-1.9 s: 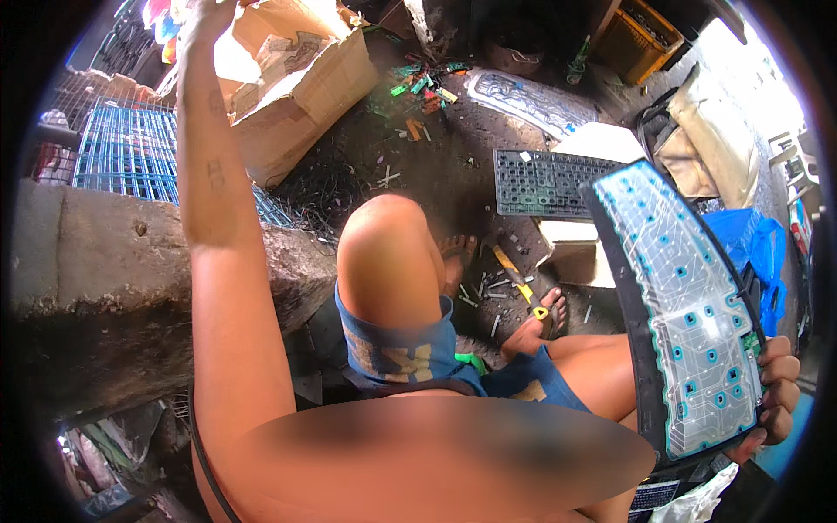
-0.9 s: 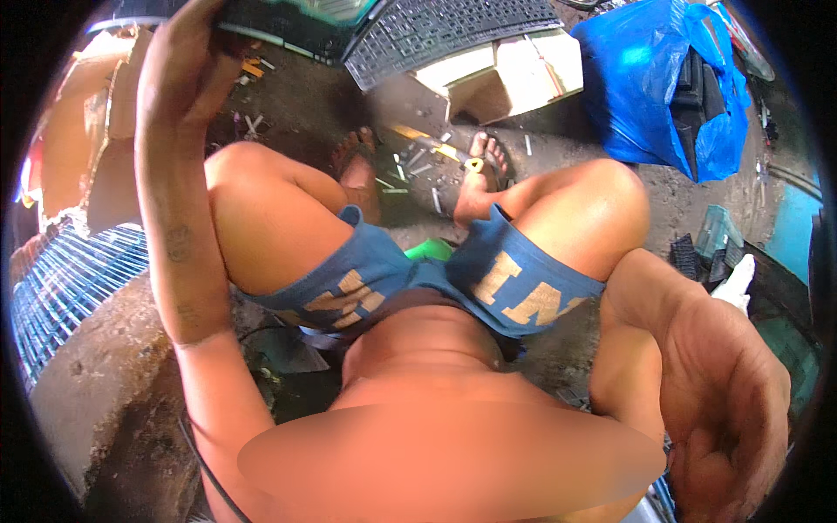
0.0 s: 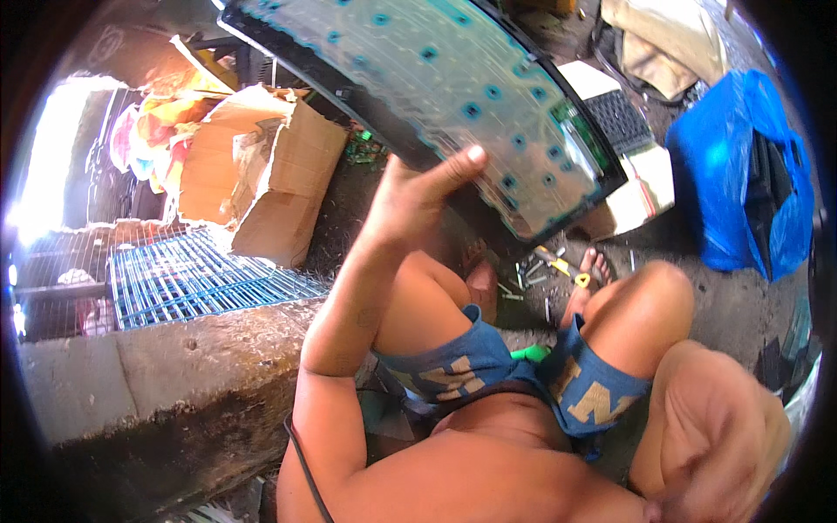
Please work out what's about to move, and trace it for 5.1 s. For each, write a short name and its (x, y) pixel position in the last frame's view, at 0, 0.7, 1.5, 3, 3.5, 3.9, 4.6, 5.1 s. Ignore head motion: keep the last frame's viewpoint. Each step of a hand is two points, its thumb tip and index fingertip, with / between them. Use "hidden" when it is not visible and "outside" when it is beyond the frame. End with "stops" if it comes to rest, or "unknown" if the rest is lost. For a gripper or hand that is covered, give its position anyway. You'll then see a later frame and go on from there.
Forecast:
black keyboard base with metal plate: (438, 98) (507, 120) (510, 124) (456, 112) (524, 134) (526, 136) (542, 161) (540, 162)
clear circuit membrane sheet: (445, 89) (522, 106) (527, 124) (586, 148) (588, 100) (562, 106) (559, 133) (555, 129)
left hand: (479, 148)/(472, 119) (546, 259)/(533, 234) (548, 275)/(536, 236) (485, 189)/(486, 190) (544, 224)/(542, 205) (546, 226)/(538, 206) (550, 237)/(537, 225) (546, 245)/(541, 217)
right hand: (700, 467)/(720, 410) (519, 171)/(571, 73) (541, 172)/(553, 66) (620, 146)/(623, 161) (570, 163)/(571, 162) (549, 170)/(560, 170) (544, 195)/(561, 179) (550, 190)/(558, 174)

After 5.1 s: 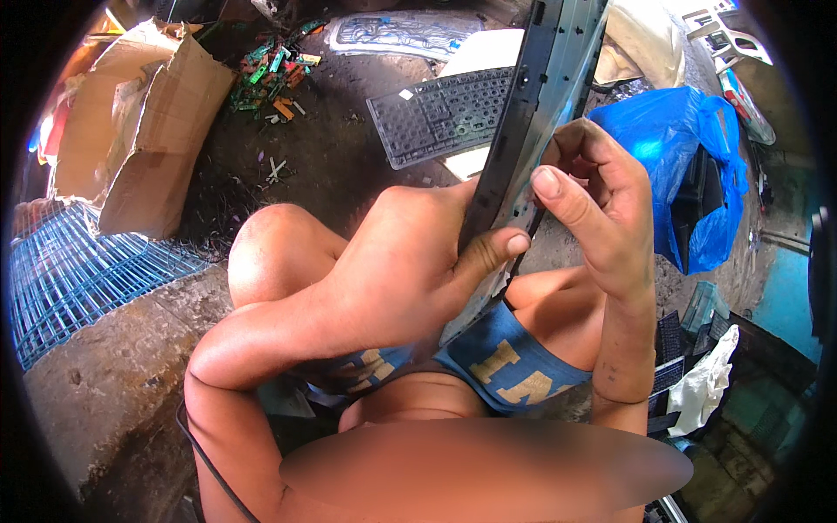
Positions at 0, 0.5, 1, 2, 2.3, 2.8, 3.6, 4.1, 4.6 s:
black keyboard base with metal plate: (523, 137) (543, 142) (588, 96) (563, 91) (558, 92) (553, 85) (346, 179) (214, 56) (215, 82)
clear circuit membrane sheet: (556, 105) (565, 114) (611, 59) (599, 60) (591, 66) (586, 51) (342, 166) (209, 47) (215, 71)
screwdriver with red and grey handle: hidden hidden (530, 152) hidden hidden hidden hidden (572, 180) (565, 190)
left hand: (519, 242)/(505, 202) (516, 251)/(506, 214) (520, 264)/(515, 204) (502, 249)/(486, 221) (504, 249)/(490, 218) (497, 242)/(478, 213) (284, 163)/(247, 84) (146, 85)/(188, 51) (162, 84)/(175, 63)
right hand: (537, 177)/(537, 155) (543, 175)/(548, 160) (552, 190)/(562, 163) (517, 194)/(526, 180) (514, 192)/(525, 177) (507, 196)/(527, 177) (651, 177)/(639, 164) (563, 173)/(565, 158) (583, 211)/(583, 213)

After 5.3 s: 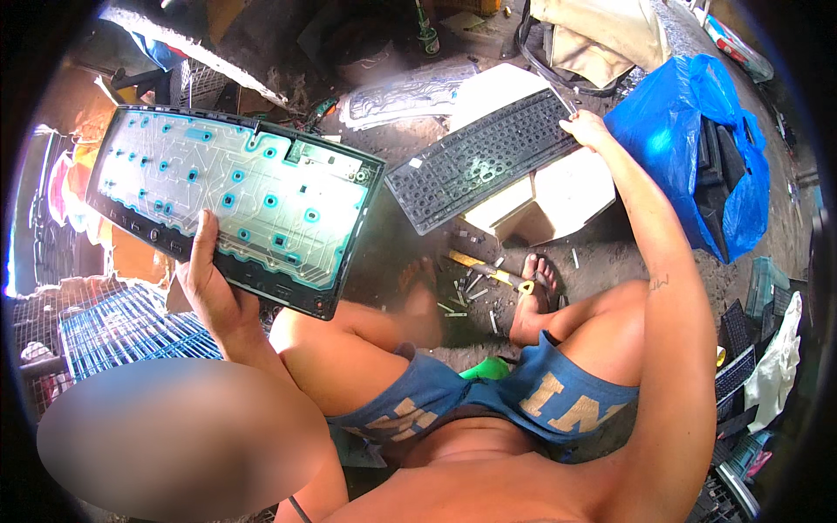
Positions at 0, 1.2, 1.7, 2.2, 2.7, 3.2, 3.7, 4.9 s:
black keyboard base with metal plate: (233, 203) (285, 133) (358, 92) (348, 111) (331, 118) (317, 181) (236, 212) (158, 357)
clear circuit membrane sheet: (233, 192) (277, 127) (349, 87) (336, 104) (327, 113) (314, 164) (237, 195) (155, 350)
black keyboard top frame: (484, 160) (654, 311) (651, 378) (738, 450) hidden hidden hidden hidden
screwdriver with red and grey handle: (565, 107) (659, 403) (595, 422) (682, 407) (692, 374) (693, 160) (610, 94) (581, 269)
left hand: (208, 214)/(215, 200) (261, 138)/(263, 97) (375, 94)/(375, 78) (358, 97)/(359, 81) (332, 127)/(334, 109) (316, 217)/(302, 163) (290, 249)/(262, 200) (179, 319)/(241, 296)
right hand: (556, 120)/(570, 122) (660, 394)/(657, 384) (605, 405)/(605, 403) (692, 392)/(685, 392) (616, 302)/(618, 305) (699, 253)/(702, 179) (584, 171)/(583, 137) (565, 285)/(568, 226)

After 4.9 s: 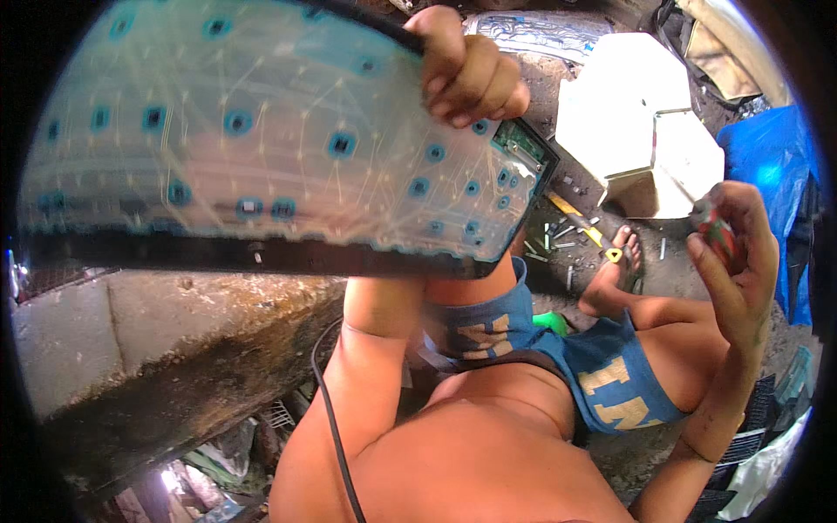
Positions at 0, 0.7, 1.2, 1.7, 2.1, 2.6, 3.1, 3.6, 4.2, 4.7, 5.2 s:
black keyboard base with metal plate: (281, 150) (317, 204) (313, 201) (333, 206) (366, 198) (358, 199) (355, 181) (368, 153) (365, 150) (371, 193) (333, 198)
clear circuit membrane sheet: (281, 141) (318, 198) (315, 196) (335, 200) (368, 192) (360, 194) (357, 174) (371, 144) (370, 134) (374, 174) (335, 195)
screwdriver with red and grey handle: (713, 229) (640, 201) (635, 202) (635, 210) (639, 229) (644, 238) (655, 240) (665, 246) (647, 215) hidden hidden
left hand: (331, 114)/(425, 110) (358, 99)/(395, 117) (362, 104)/(400, 130) (384, 120)/(419, 133) (422, 99)/(444, 131) (426, 110)/(443, 135) (447, 57)/(447, 98) (471, 44)/(464, 101) (462, 44)/(462, 99) (385, 56)/(382, 85) (315, 118)/(305, 133)
right hand: (697, 237)/(712, 187) (677, 236)/(681, 195) (675, 238)/(673, 195) (672, 232)/(665, 220) (671, 276)/(682, 223) (678, 283)/(665, 260) (709, 270)/(717, 229) (709, 298)/(723, 245) (670, 266)/(686, 225) (721, 166)/(719, 142) (587, 228)/(585, 218)

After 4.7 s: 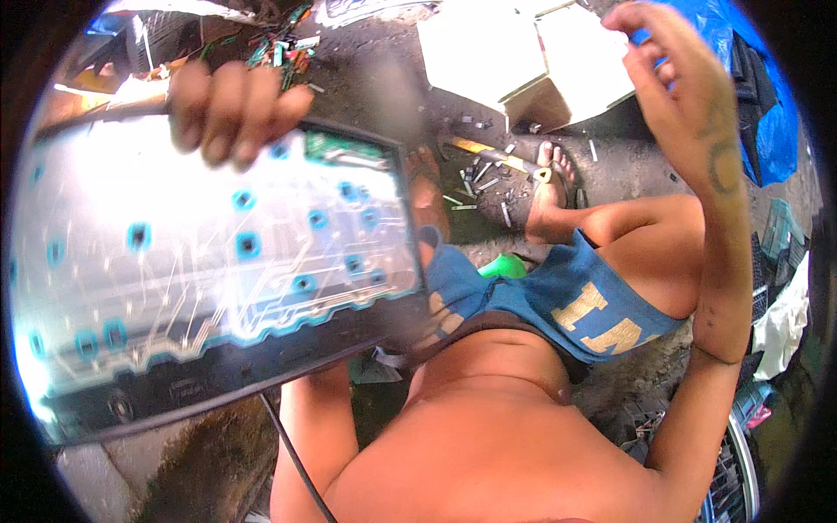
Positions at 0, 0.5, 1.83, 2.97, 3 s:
black keyboard base with metal plate: (222, 268) (211, 274) (162, 248) (174, 242) (174, 242)
clear circuit membrane sheet: (216, 248) (212, 270) (157, 231) (170, 227) (171, 227)
screwdriver with red striped handle: hidden (496, 154) (460, 53) (452, 94) (452, 94)
left hand: (168, 125)/(181, 154) (159, 208)/(161, 225) (172, 106)/(190, 145) (187, 99)/(192, 132) (187, 100)/(192, 132)
right hand: (624, 46)/(613, 20) (504, 159)/(499, 151) (527, 66)/(497, 40) (485, 103)/(474, 78) (485, 103)/(474, 79)

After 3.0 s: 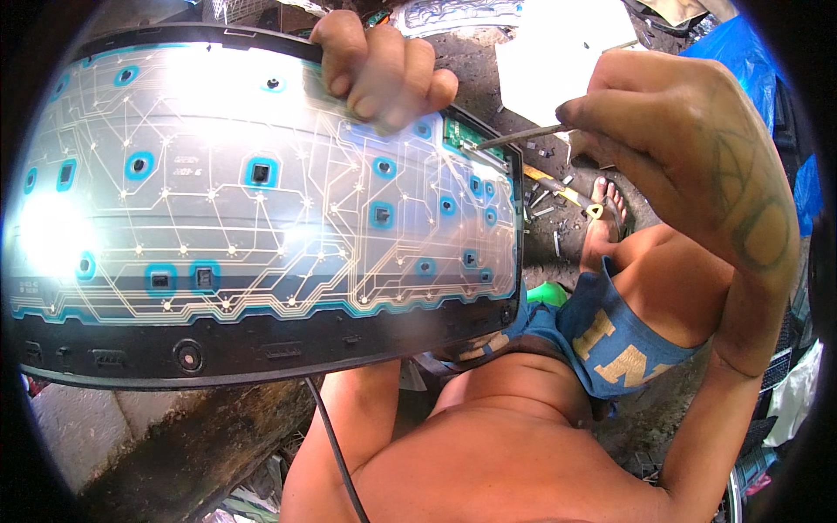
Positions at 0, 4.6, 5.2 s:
black keyboard base with metal plate: (268, 203) (248, 210) (274, 206)
clear circuit membrane sheet: (268, 186) (246, 196) (272, 189)
screwdriver with red striped handle: (569, 127) (570, 128) (601, 119)
left hand: (319, 62)/(314, 96) (267, 93)/(271, 115) (303, 94)/(296, 125)
right hand: (596, 141)/(589, 117) (560, 139)/(537, 129) (530, 170)/(513, 154)

